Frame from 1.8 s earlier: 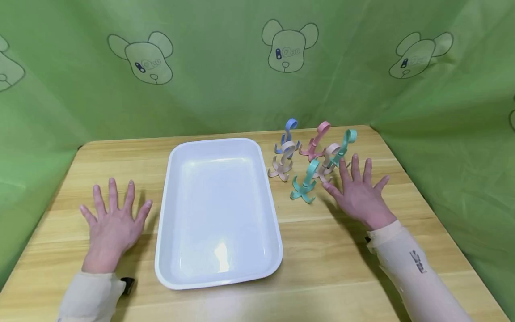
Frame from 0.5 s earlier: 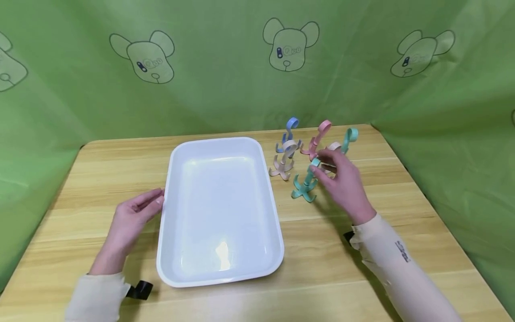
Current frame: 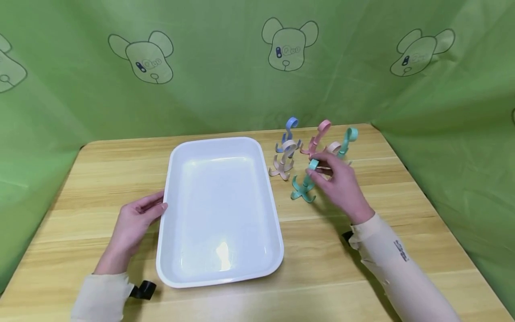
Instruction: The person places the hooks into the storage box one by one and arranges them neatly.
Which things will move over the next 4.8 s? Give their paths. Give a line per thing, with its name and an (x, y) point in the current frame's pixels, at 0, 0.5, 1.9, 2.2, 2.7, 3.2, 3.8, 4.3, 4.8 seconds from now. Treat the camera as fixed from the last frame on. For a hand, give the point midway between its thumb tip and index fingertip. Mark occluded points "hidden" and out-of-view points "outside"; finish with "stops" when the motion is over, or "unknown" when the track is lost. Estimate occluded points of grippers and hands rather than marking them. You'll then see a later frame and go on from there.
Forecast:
teal plastic hook: (307, 182) (308, 181) (267, 156) (251, 153) (233, 156) (217, 160) (208, 168) stops
right hand: (322, 163) (323, 163) (279, 135) (261, 133) (240, 136) (222, 143) (213, 150) stops

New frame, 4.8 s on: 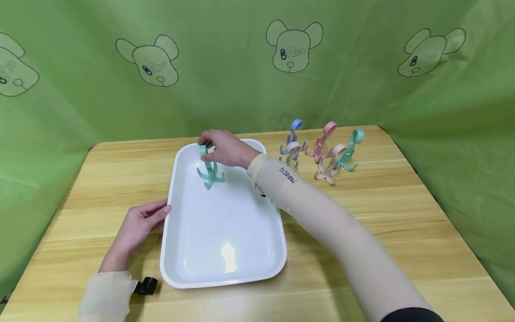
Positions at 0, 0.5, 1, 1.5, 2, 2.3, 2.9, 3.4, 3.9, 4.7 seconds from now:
right hand: (213, 151) (220, 144) (241, 137) (268, 132) (289, 127) (297, 130) (301, 140) (301, 146) (302, 145) (306, 130)

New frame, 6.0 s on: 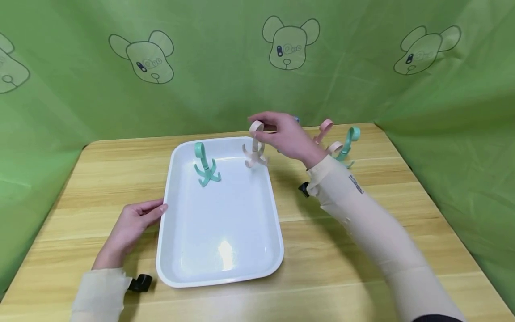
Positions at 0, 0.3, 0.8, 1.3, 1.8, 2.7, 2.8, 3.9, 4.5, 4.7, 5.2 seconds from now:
beige plastic hook: (256, 148) (246, 152) (241, 158) stops
right hand: (264, 128) (255, 131) (249, 139) (249, 145) (249, 145) (261, 134) (264, 133) (300, 128) (325, 128) (330, 130) (337, 136)

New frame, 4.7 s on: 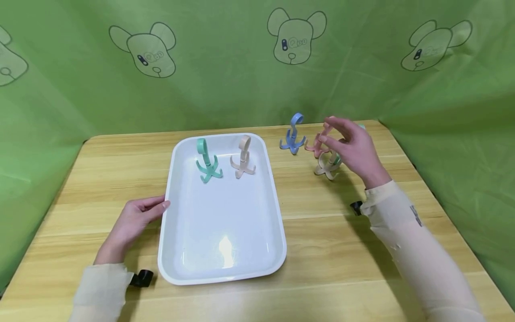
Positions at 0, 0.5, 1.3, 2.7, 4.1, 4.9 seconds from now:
beige plastic hook: (329, 162) (329, 162) (330, 160) (321, 155) (273, 154) (237, 166)
right hand: (335, 127) (342, 134) (344, 142) (338, 133) (285, 132) (243, 146)

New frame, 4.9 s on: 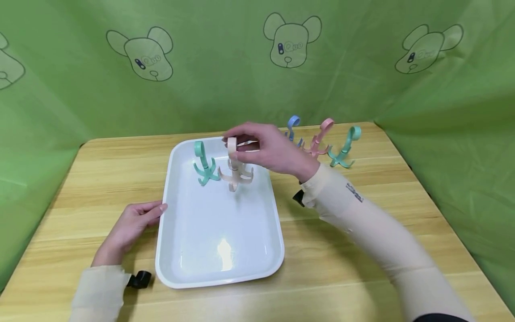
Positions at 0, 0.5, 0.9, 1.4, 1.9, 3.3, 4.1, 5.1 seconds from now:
beige plastic hook: (234, 168) (216, 177) (209, 188) stops
right hand: (241, 149) (222, 158) (218, 170) (217, 177) (214, 176) (265, 142) (299, 121) (308, 115)

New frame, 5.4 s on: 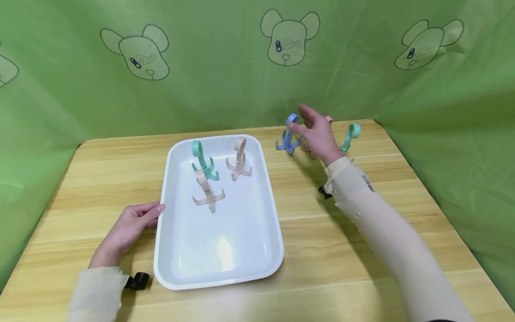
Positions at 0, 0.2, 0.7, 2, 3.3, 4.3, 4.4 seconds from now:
blue plastic hook: (290, 135) (290, 135) (289, 135) (293, 135) (289, 137) (278, 141) (277, 143)
right hand: (307, 115) (305, 117) (303, 121) (306, 120) (303, 120) (298, 123) (297, 123)

